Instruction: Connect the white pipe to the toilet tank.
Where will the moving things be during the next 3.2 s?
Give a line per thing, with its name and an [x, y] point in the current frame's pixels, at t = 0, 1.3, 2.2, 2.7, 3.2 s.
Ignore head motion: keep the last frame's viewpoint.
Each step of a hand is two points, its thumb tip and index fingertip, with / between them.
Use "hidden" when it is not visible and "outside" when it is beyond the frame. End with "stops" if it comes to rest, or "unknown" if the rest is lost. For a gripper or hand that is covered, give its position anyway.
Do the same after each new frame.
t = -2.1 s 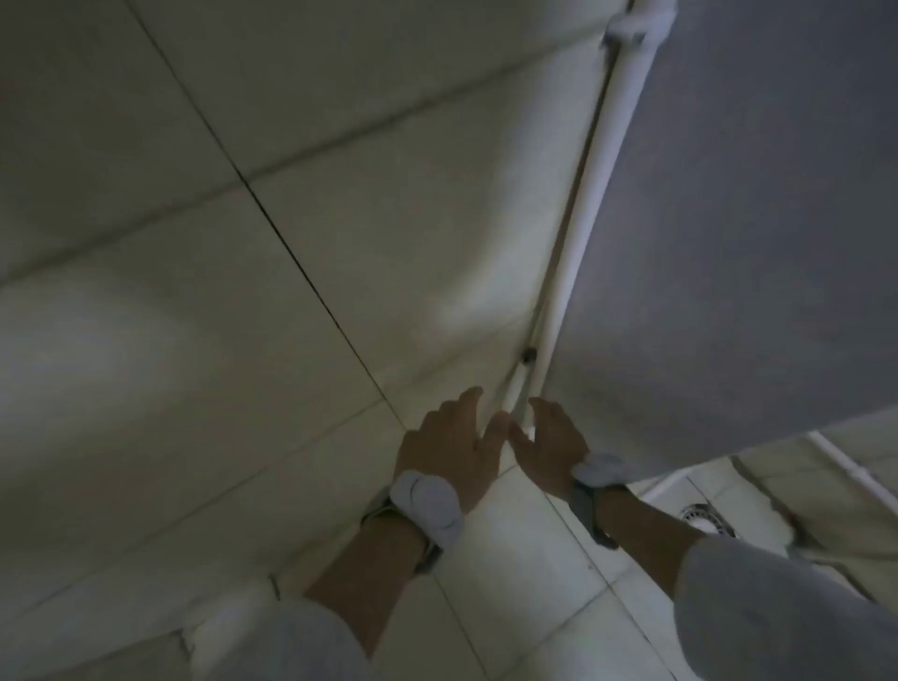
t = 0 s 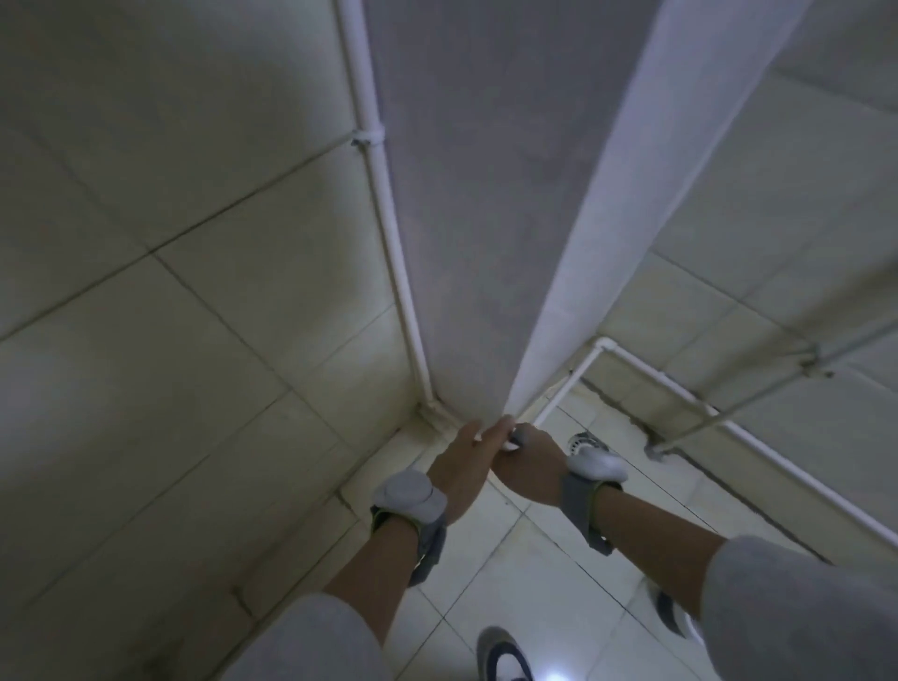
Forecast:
white pipe with gray tip: [511, 441] outside outside outside outside
left hand: [531, 419]/[507, 431] outside outside outside outside
right hand: [502, 456]/[496, 471] [865, 673]/[856, 678] outside outside outside

